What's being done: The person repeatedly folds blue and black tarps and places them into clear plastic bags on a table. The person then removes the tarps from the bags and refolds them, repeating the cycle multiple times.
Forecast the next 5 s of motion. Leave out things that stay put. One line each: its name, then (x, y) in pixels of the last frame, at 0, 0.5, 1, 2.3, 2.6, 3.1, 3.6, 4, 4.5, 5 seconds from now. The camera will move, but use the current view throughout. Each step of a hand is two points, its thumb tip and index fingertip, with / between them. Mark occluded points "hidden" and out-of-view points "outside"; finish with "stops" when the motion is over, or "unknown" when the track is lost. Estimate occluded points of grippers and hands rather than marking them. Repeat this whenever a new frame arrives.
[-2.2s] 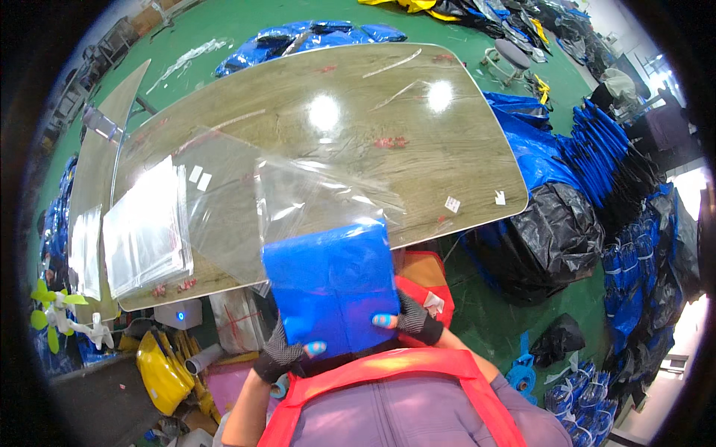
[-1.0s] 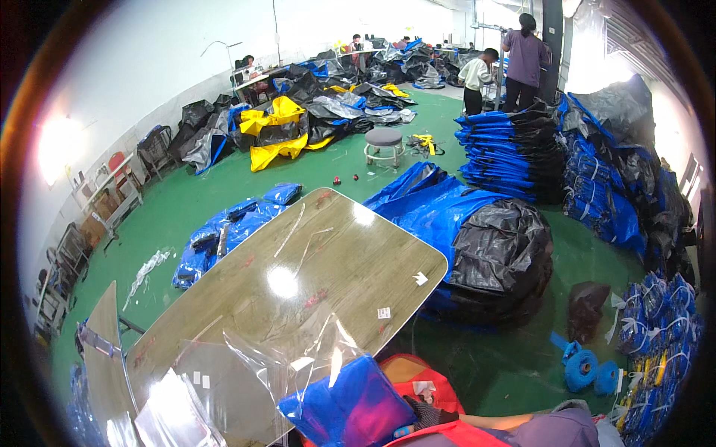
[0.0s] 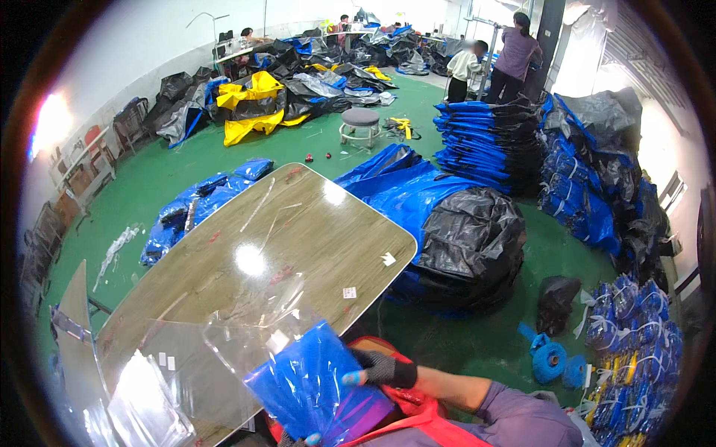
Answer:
folded blue and black tarp: (317, 389) (302, 397) (295, 399) (300, 390) (294, 394) (310, 388) (301, 389) (303, 389) (294, 385) (280, 387)
clear plastic bag: (285, 352) (282, 374) (288, 390) (295, 384) (287, 381) (300, 373) (288, 371) (290, 375) (272, 373) (269, 377)
left hand: (292, 411)/(287, 406) (291, 426)/(281, 407) (271, 415)/(271, 397) (238, 366)/(243, 364) (225, 329)/(229, 329) (247, 346)/(252, 338) (226, 347)/(231, 348) (223, 348)/(233, 351) (215, 348)/(224, 342) (208, 351)/(218, 344)
right hand: (352, 391)/(332, 373) (344, 401)/(327, 380) (337, 391)/(327, 371) (305, 317)/(304, 309) (283, 279)/(284, 274) (253, 308)/(246, 299) (291, 292)/(295, 296) (292, 307)/(295, 308) (247, 314)/(227, 308) (255, 194)/(259, 190)

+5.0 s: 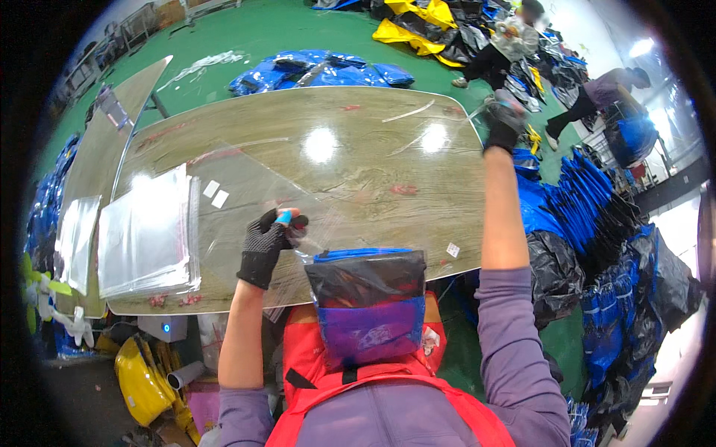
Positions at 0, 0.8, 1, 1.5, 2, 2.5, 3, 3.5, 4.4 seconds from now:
folded blue and black tarp: (369, 305) (377, 303) (371, 307) (335, 67) (314, 66) stops
clear plastic bag: (364, 288) (375, 299) (370, 303) (333, 65) (314, 66) stops
blue and black tarp with straps: (544, 232) (544, 232) (544, 232) (537, 234) (532, 232) (539, 256) (425, 254) (434, 237) (403, 203)
left hand: (287, 214)/(300, 212) (289, 269)/(293, 253) (337, 273)/(320, 243) (267, 91)/(277, 95) (320, 260)/(323, 253) (282, 191)/(311, 203) (278, 160)/(279, 167) (201, 175)/(201, 180) (415, 270)/(431, 240)
right hand: (451, 108)/(453, 107) (421, 295)/(409, 272) (431, 280)/(429, 259) (485, 251)/(486, 251) (491, 246)/(495, 245) (451, 326)/(442, 309) (507, 271)/(511, 269) (535, 237)/(535, 242) (480, 150)/(498, 135)

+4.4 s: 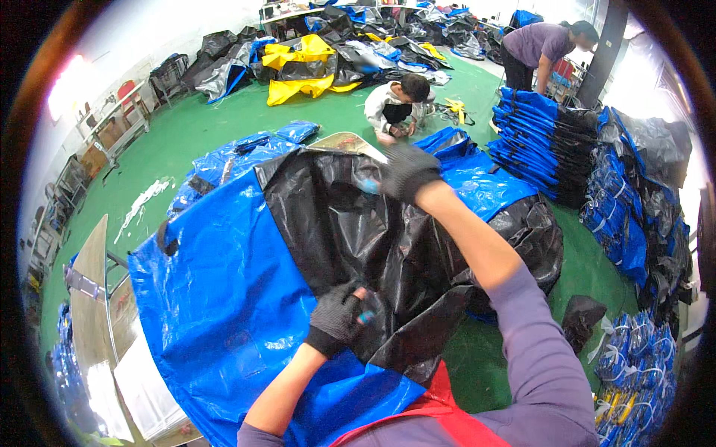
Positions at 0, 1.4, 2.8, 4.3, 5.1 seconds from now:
blue and black tarp with straps: (308, 285) (304, 342) (309, 311) (312, 332) (320, 336)
left hand: (370, 324)/(371, 290) outside (188, 297)/(169, 297) (170, 341)/(161, 331) (212, 338)/(188, 320)
right hand: (364, 182)/(379, 152) (356, 232)/(366, 200) (351, 221)/(348, 196) (375, 287)/(345, 289) (402, 250)/(401, 224)

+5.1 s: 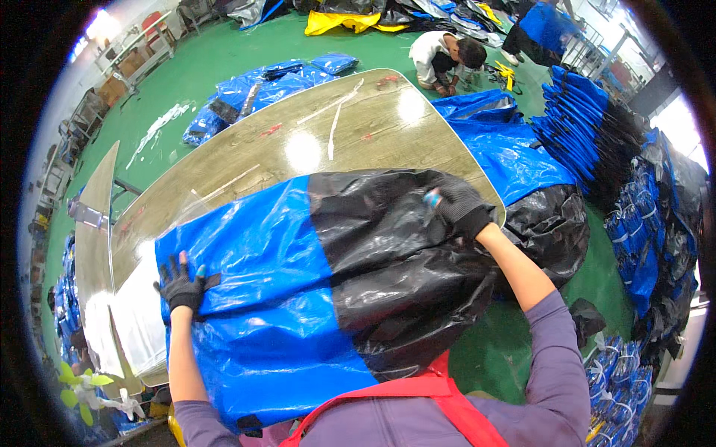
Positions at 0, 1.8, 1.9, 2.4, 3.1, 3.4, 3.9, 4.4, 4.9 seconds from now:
blue and black tarp with straps: (327, 285) (307, 258) (308, 253) (327, 249) (342, 251) (340, 258) (331, 260) (321, 251) (348, 252)
left hand: (212, 271)/(189, 250) (177, 374)/(180, 366) (175, 369)/(177, 357) (214, 290)/(195, 264) (353, 237)/(349, 201) (385, 264)/(397, 237) (209, 295)/(221, 297) (190, 301)/(188, 303) (315, 271)/(304, 227)
right hand: (431, 205)/(435, 178) (386, 209)/(403, 204) (394, 208)/(412, 205) (405, 217)/(420, 212) (414, 286)/(405, 270) (398, 219)/(409, 205) (394, 201)/(407, 194) (398, 194)/(420, 190) (401, 204)/(416, 195)

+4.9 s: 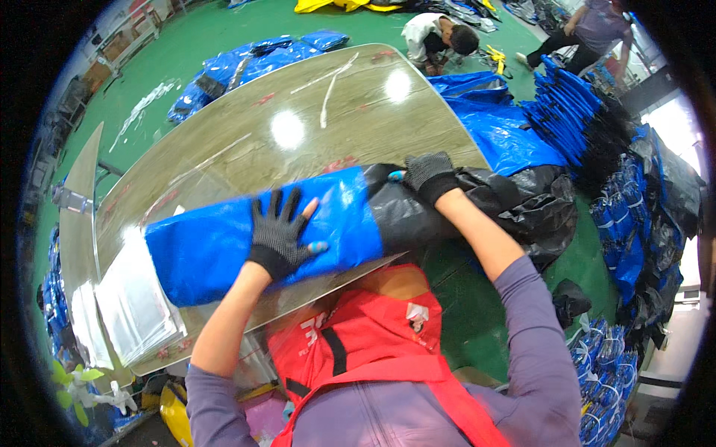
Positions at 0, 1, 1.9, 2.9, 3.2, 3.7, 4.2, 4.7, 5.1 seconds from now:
blue and black tarp with straps: (341, 221) (333, 230) (298, 253) (348, 216) (357, 211) (353, 207) (354, 217) (390, 238) (397, 254)
clear plastic bag: (201, 196) (201, 196) (201, 196) (201, 196) (201, 196) (201, 196) (201, 196) (201, 196) (242, 237)
thin clear plastic strip: hidden hidden hidden hidden hidden hidden hidden (413, 309) (444, 322)
left hand: (309, 240)/(297, 195) (418, 234)/(409, 189) (207, 288)/(171, 280) (330, 286)/(310, 220) (403, 254)/(395, 192) (378, 244)/(379, 206) (379, 183)/(389, 163) (338, 257)/(326, 249) (292, 232)/(276, 203)
right hand: (394, 175)/(409, 167) (439, 206)/(456, 176) (286, 255)/(285, 209) (308, 274)/(298, 245) (345, 245)/(331, 221) (386, 222)/(385, 193) (390, 244)/(392, 209) (430, 256)/(425, 232) (440, 257)/(432, 237)

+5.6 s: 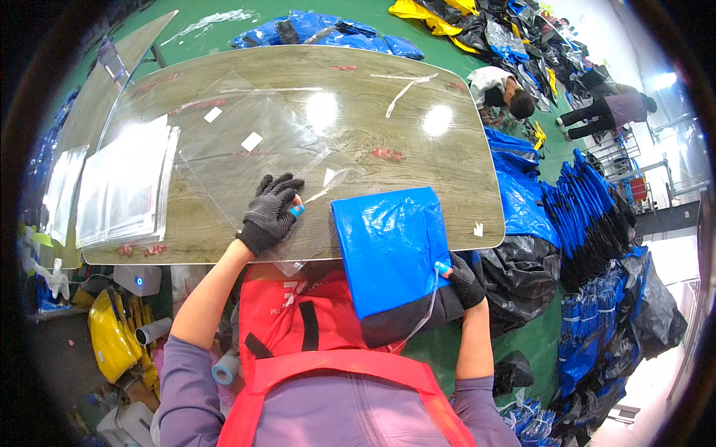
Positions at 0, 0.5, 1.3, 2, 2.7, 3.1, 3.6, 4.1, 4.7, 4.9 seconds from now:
blue and black tarp with straps: (394, 263) (299, 283) (305, 283) (305, 292) (333, 297) (343, 298) (325, 297) (320, 300) (330, 247) (361, 252)
clear plastic bag: (266, 173) (271, 160) (316, 161) (342, 196) (356, 237) (373, 251) (347, 258) (342, 277) (347, 255) (387, 282)
thin clear plastic strip: (427, 311) (436, 259) (436, 259) (436, 259) (436, 259) hidden hidden hidden hidden hidden
left hand: (301, 206)/(296, 201) (270, 222)/(274, 204) (276, 237)/(276, 217) (278, 266)/(273, 252) (295, 299)/(293, 286) (306, 299)/(301, 269) (275, 274)/(280, 264) (281, 283)/(282, 264) (290, 290)/(289, 254) (311, 243)/(311, 185)
right hand: (432, 265)/(425, 248) (456, 243)/(456, 238) (360, 234)/(358, 242) (342, 297)/(346, 264) (362, 323)/(365, 294) (378, 303)/(372, 275) (380, 296)/(362, 280) (363, 298)/(355, 277) (400, 251)/(373, 242) (432, 208)/(422, 182)

